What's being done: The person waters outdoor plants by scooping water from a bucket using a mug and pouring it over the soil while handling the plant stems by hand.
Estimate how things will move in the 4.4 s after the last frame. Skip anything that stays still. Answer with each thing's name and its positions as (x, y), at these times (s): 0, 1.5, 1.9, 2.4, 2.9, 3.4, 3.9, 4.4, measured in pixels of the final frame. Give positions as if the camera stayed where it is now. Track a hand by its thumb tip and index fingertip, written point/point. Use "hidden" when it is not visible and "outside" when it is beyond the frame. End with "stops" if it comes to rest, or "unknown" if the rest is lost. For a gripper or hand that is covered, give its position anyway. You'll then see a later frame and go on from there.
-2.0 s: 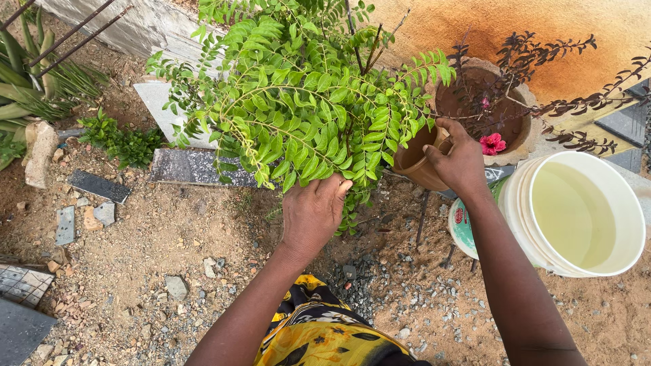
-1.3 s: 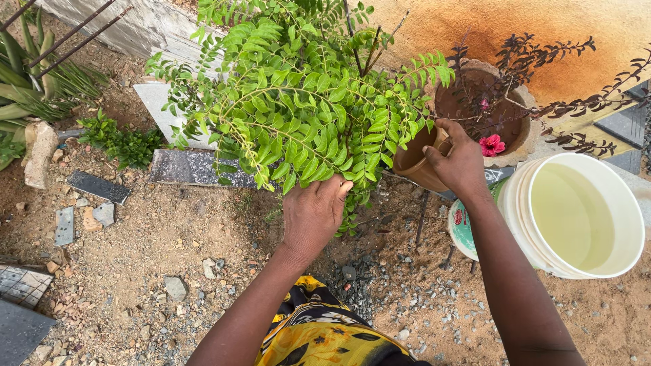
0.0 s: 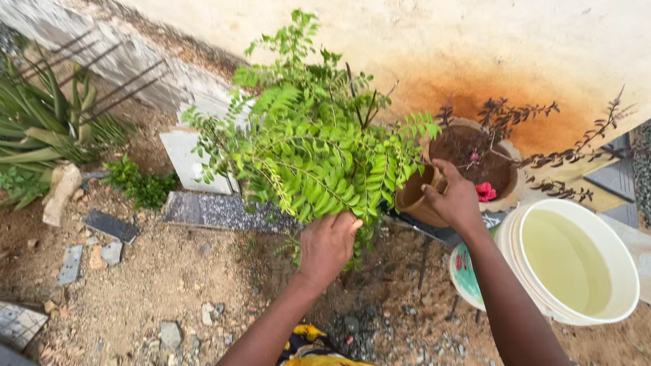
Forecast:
brown plastic mug: (421, 195) (443, 101) (435, 117) (441, 104) (530, 198) (584, 270) (556, 264) (550, 263)
left hand: (359, 224)/(349, 222) (349, 231)/(340, 231) (357, 231)/(347, 225) (360, 243)/(356, 234) (350, 243)/(342, 239) (350, 239)/(343, 236) (364, 233)/(356, 231) (365, 236)/(357, 234)
right hand: (424, 187)/(436, 159) (441, 92)/(469, 31) (428, 109)/(456, 46) (439, 94)/(472, 27) (581, 190)/(602, 176) (593, 252)/(621, 252) (563, 257)/(586, 251) (553, 255)/(570, 246)

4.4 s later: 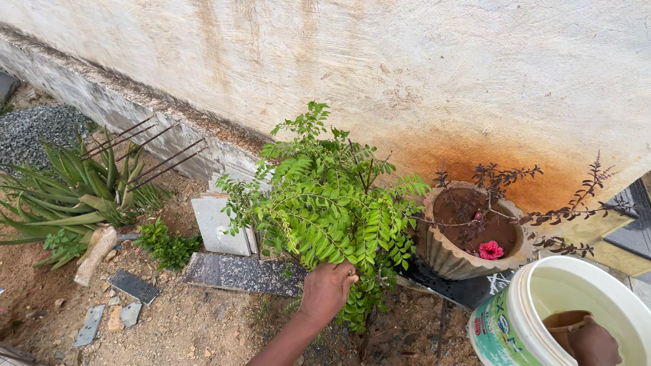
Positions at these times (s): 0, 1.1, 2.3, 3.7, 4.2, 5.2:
brown plastic mug: (566, 331) (500, 324) (420, 288) (418, 265) (422, 257) (419, 248)
left hand: (356, 279)/(348, 276) (350, 275)/(337, 281) (328, 273)/(326, 264) (334, 272)/(328, 266) stops
right hand: (566, 321)/(585, 312) (537, 336)/(542, 326) (432, 280)/(439, 268) (431, 257)/(437, 244) (433, 247)/(440, 235) (430, 238)/(438, 224)

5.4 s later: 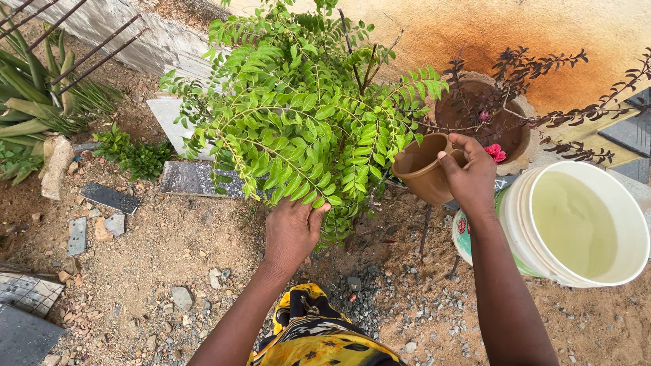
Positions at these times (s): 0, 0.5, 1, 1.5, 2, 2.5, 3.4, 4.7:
brown plastic mug: (426, 168) (425, 165) (422, 164) (428, 159) (451, 173) (405, 199) (369, 179) (383, 182)
left hand: (325, 209)/(318, 201) (325, 207)/(317, 199) (326, 209)/(319, 196) (346, 214)/(340, 208) (388, 248)/(380, 204) (406, 268)/(367, 218) (326, 203)/(329, 201) (330, 140)/(326, 184)
right hand: (442, 156)/(451, 137) (441, 153)/(450, 134) (437, 150)/(447, 130) (440, 143)/(451, 121) (511, 172)/(517, 147) (413, 241)/(416, 184) (432, 215)/(459, 153) (384, 210)/(389, 195)

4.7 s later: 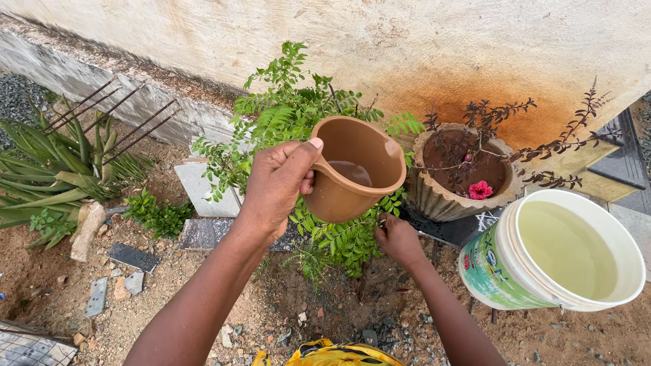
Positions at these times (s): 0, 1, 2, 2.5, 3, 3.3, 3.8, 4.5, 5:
brown plastic mug: (352, 169) (329, 122) (315, 93) (315, 92) (315, 93) (315, 94) (318, 92) (321, 94) (326, 97)
left hand: (315, 143)/(314, 172) (332, 90)/(314, 104) (322, 65)/(307, 73) (320, 65)/(306, 73) (321, 66)/(308, 74) (322, 68)/(309, 73) (322, 69)/(309, 77) (327, 68)/(313, 75) (333, 73)/(316, 79)

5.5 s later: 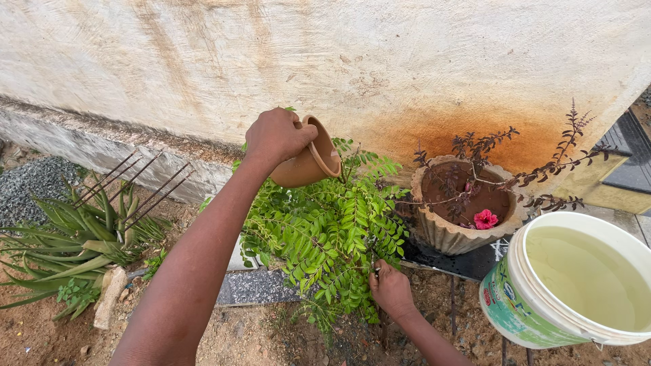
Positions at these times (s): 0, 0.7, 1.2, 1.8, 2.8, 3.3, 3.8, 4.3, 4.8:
brown plastic mug: (307, 155) (308, 150) (309, 150) (308, 147) (311, 144) (313, 143) stops
left hand: (310, 135)/(296, 141) (313, 135)/(297, 141) (314, 138)/(299, 141) (314, 136)/(300, 136) (317, 131)/(300, 132) (319, 132)/(303, 134) stops

